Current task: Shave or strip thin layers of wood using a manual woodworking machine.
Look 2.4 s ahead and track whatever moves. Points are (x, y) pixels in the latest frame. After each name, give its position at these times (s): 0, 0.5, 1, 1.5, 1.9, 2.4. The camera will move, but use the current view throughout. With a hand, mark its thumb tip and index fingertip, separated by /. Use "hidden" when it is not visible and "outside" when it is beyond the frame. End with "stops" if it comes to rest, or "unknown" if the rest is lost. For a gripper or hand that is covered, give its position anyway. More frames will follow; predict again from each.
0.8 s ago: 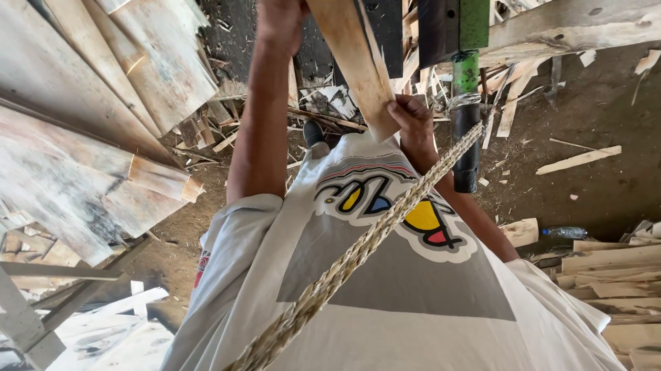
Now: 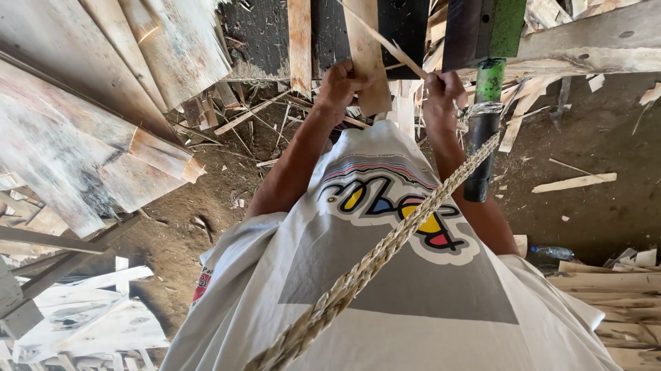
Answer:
long pale wood veneer strip: (366, 49) (355, 28) (361, 6) outside (208, 1) (90, 74)
left hand: (372, 75)/(369, 71) (357, 53)/(361, 50) (369, 43)/(369, 26) (347, 25)/(345, 15) (236, 51)/(213, 31) (131, 89)/(115, 78)
right hand: (433, 70)/(431, 78) (472, 117)/(474, 106) (400, 111)/(394, 104) (377, 135)/(370, 124) (333, 137)/(322, 129) (238, 134)/(232, 130)

